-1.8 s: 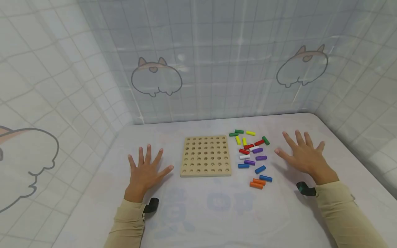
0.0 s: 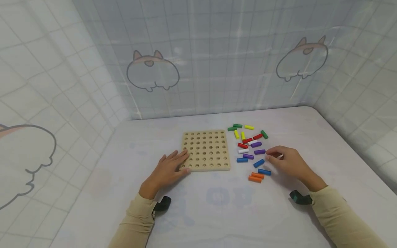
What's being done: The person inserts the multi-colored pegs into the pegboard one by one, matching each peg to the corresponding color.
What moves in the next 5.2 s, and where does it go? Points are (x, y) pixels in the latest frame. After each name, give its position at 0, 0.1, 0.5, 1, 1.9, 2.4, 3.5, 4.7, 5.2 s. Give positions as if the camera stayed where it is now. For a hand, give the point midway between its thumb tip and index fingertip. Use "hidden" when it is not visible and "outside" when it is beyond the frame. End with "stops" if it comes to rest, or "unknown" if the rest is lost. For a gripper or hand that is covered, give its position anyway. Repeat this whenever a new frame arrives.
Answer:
orange peg: (255, 179) (255, 179) (255, 179) (254, 179) (252, 177) (252, 173) (247, 155) (240, 135) (234, 134)
right hand: (262, 157) (260, 159) (253, 171) (250, 181) (249, 182) (248, 177) (244, 157) (234, 137) (228, 135)

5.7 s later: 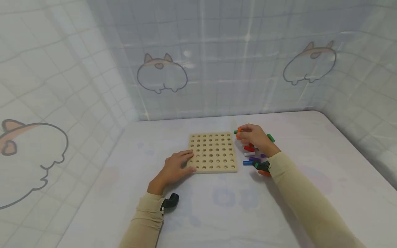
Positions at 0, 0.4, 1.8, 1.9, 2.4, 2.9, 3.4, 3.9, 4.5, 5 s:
orange peg: (239, 131) (236, 130) (229, 131) stops
right hand: (234, 132) (230, 132) (224, 132) (223, 132) (223, 132) (233, 130) (246, 139) (256, 150) (261, 165) (257, 172)

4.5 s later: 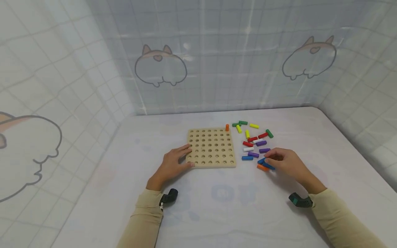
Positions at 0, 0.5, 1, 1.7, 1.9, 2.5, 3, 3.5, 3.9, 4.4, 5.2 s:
orange peg: (263, 168) (262, 167) (261, 168) (258, 159) (256, 152) (251, 140) (246, 133) (238, 129) (235, 123) (231, 119) (224, 121)
right hand: (261, 160) (256, 167) (255, 172) (252, 163) (250, 155) (246, 141) (240, 131) (234, 124) (231, 120) (227, 117) (219, 120)

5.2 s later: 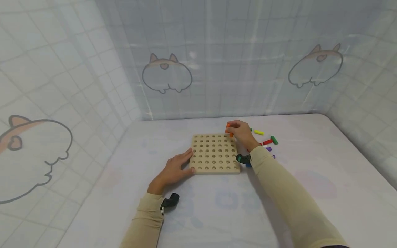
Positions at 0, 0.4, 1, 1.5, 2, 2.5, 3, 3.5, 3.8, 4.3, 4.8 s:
right hand: (222, 126) (221, 129) (221, 130) (221, 130) (220, 130) (220, 132) (232, 127) (246, 134) (253, 142) (264, 154) (267, 167)

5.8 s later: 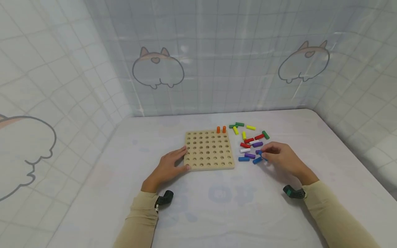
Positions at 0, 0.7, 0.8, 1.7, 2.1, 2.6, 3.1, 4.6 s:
blue peg: (262, 154) (246, 138) (243, 136) (231, 131) (231, 130) (228, 131) stops
right hand: (256, 154) (241, 134) (239, 132) (227, 129) (227, 127) (223, 130) (221, 130) (242, 137)

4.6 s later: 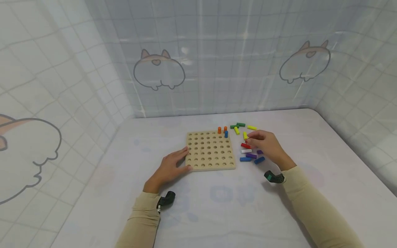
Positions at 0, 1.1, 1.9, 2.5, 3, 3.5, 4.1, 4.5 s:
blue peg: (259, 161) (258, 160) (257, 159) (255, 147) (250, 139) (242, 133) (234, 128) (229, 126)
right hand: (243, 139) (254, 157) (255, 160) (251, 147) (245, 138) (237, 131) (230, 126) (225, 124)

